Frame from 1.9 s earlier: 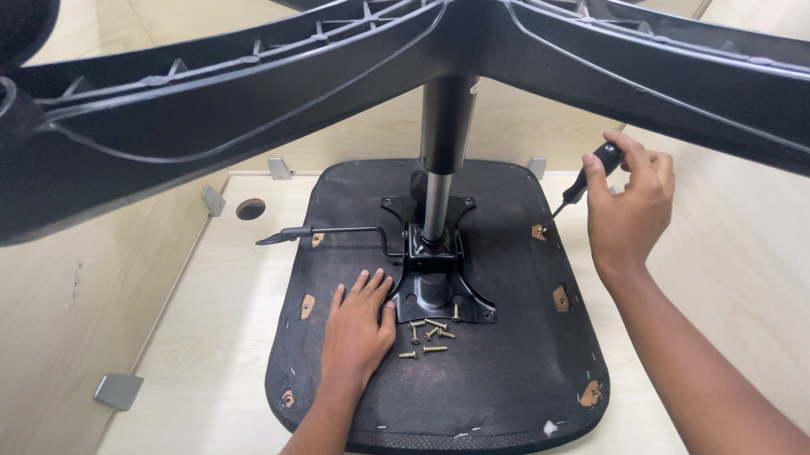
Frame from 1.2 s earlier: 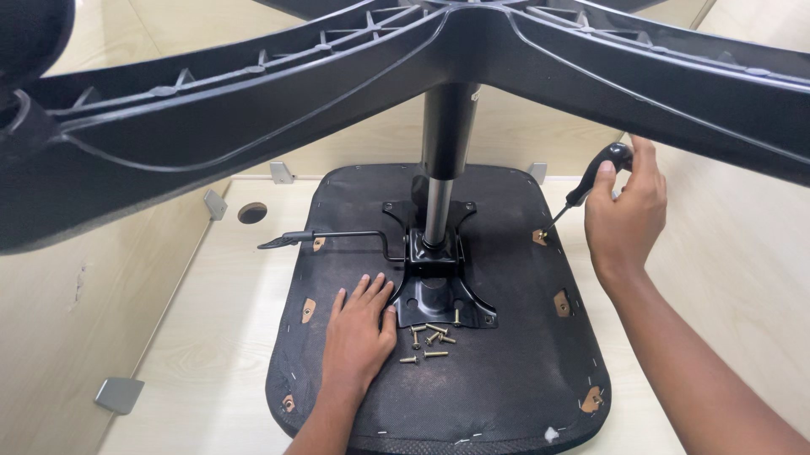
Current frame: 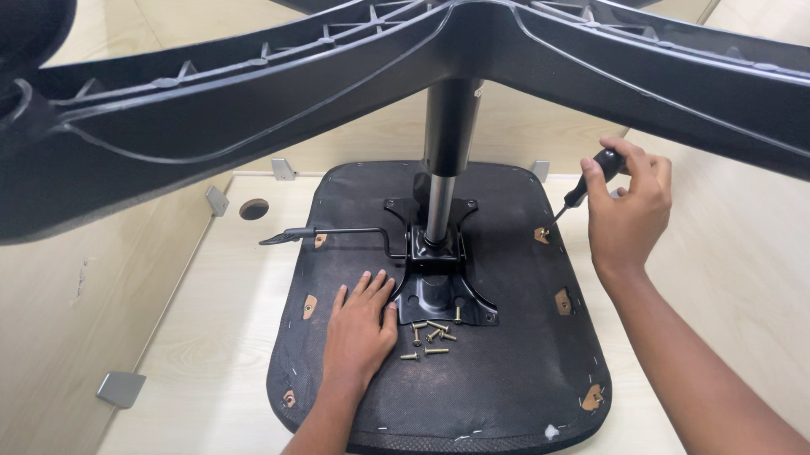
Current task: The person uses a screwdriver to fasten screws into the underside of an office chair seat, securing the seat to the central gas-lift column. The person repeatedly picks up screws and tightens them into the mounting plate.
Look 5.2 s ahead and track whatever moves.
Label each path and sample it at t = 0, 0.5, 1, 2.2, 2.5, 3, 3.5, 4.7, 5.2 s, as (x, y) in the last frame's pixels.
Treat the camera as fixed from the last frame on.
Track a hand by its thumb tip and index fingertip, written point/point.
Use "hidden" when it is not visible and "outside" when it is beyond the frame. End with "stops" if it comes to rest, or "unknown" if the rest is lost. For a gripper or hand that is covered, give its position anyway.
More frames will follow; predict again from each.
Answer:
right hand: (591, 163)/(606, 140) (595, 163)/(610, 143) (601, 162)/(613, 135) (612, 155)/(620, 132) (613, 155)/(621, 135) (607, 164)/(615, 135) (604, 167)/(614, 141) (600, 159)/(616, 141) (599, 166)/(620, 143)

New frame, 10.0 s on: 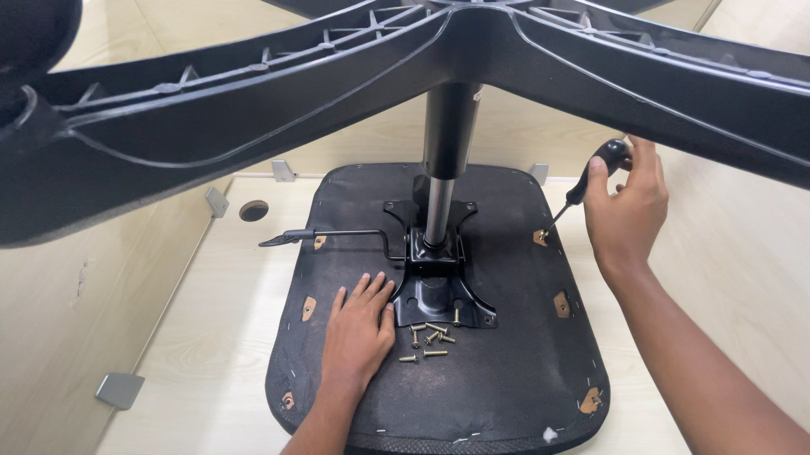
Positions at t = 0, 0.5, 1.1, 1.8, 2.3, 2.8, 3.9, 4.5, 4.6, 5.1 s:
black-handled screwdriver: (587, 178) (587, 177) (584, 178) (591, 177) (589, 177) (588, 176) (597, 180) (501, 251) (488, 264) (427, 290)
left hand: (388, 305)/(389, 282) (389, 305)/(389, 283) (388, 306)/(389, 283) (387, 305)/(388, 284) (387, 306)/(388, 283) (387, 306)/(389, 285) (387, 306)/(389, 284) (407, 307)/(393, 282) (408, 305)/(396, 285) (415, 314)/(401, 282)
right hand: (598, 163)/(617, 136) (603, 158)/(615, 140) (593, 160)/(612, 145) (607, 161)/(621, 146) (604, 157)/(616, 138) (598, 157)/(614, 144) (617, 162)/(629, 142) (532, 224)/(536, 218) (515, 238)/(519, 234) (463, 265)/(466, 265)

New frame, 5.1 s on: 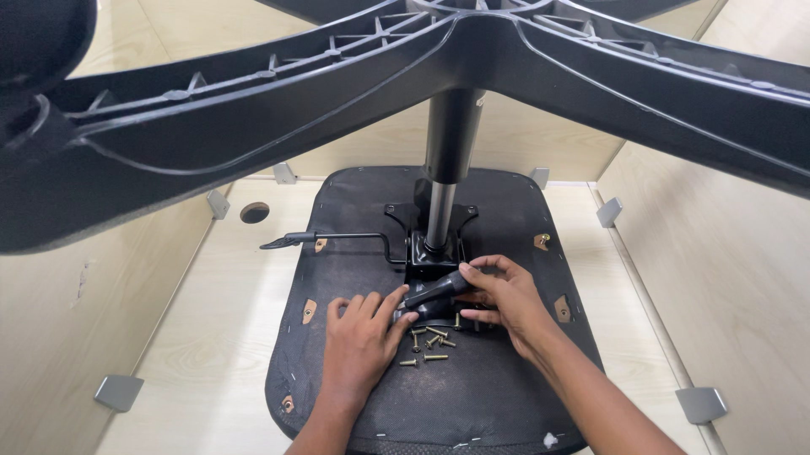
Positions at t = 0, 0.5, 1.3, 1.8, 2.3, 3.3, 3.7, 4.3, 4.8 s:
black-handled screwdriver: (428, 293) (421, 289) (421, 288) (408, 281) (369, 275) (565, 313) (553, 314) (531, 322) (561, 316)
brass screw: (544, 239) (547, 240) (545, 236) (466, 287) (442, 357) hidden hidden hidden hidden
brass screw: (457, 321) (457, 321) (457, 321) (457, 321) (457, 321) (457, 321) (469, 328) (490, 315) (526, 286)
left hand: (416, 317)/(401, 285) (409, 309)/(398, 286) (408, 308)/(397, 286) (393, 299)/(382, 282) (368, 291)/(355, 277) (456, 323)/(457, 308) (454, 325)/(471, 320) (486, 321)/(478, 316) (455, 310)/(443, 279)
right hand: (463, 267)/(466, 268) (542, 223)/(553, 240) (542, 230)/(543, 233) (474, 297)/(475, 286) (451, 370)/(451, 361) (585, 273)/(553, 286) (563, 270)/(536, 289) (501, 304)/(494, 314) (539, 288)/(530, 298)

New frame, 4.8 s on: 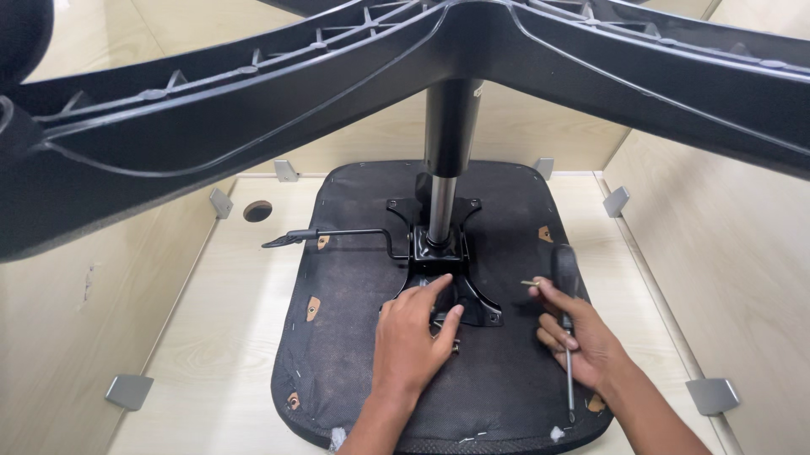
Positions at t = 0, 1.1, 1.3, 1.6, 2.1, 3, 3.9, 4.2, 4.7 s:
black-handled screwdriver: (566, 312) (538, 321) (537, 320) (537, 317) (537, 320) (539, 315) (569, 253) (561, 258) (562, 260)
brass screw: (529, 283) (499, 317) stops
left hand: (457, 309)/(445, 277) (460, 347)/(442, 298) (459, 347)/(442, 299) (473, 350)/(461, 307) (491, 326)/(490, 310) (497, 320)/(491, 311) stops
right hand: (543, 285)/(534, 294) (507, 312)/(505, 326) (504, 311)/(505, 324) (508, 307)/(506, 318) (505, 309)/(504, 322) (518, 286)/(510, 304) (560, 239)/(552, 259) (551, 240)/(544, 260) (549, 246)/(546, 268)

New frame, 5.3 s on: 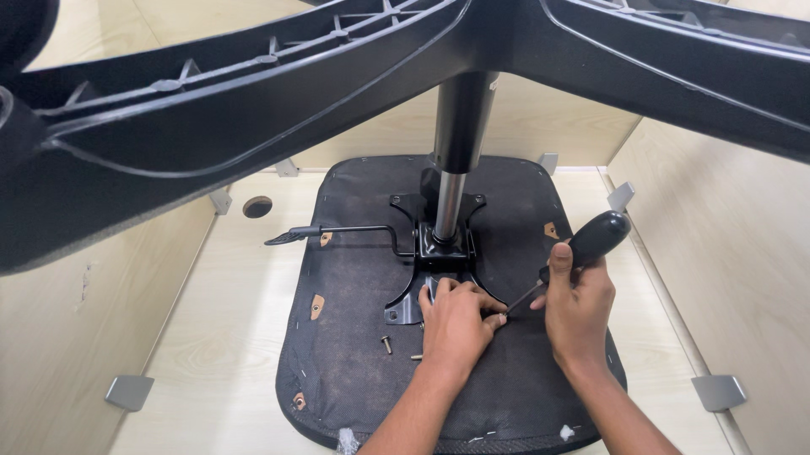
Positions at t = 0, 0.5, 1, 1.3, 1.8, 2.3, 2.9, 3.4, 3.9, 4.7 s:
black-handled screwdriver: (571, 258) (569, 259) (562, 260) (536, 250) (527, 246) (530, 254) (534, 259) stops
left hand: (505, 321)/(502, 309) (505, 321)/(501, 310) (507, 322)/(502, 309) (512, 317)/(502, 309) (507, 311)/(502, 307) (507, 324)/(499, 314) (507, 328)/(501, 316) (440, 294)/(437, 276) (385, 295)/(382, 279) (383, 294)/(382, 279)
right hand: (558, 245)/(551, 262) (556, 246)/(550, 263) (544, 246)/(544, 262) (508, 247)/(559, 198) (527, 226)/(550, 179) (536, 225)/(536, 197) (528, 225)/(539, 204) (552, 227)/(547, 203) (551, 223)/(546, 199) (566, 228)/(552, 200)

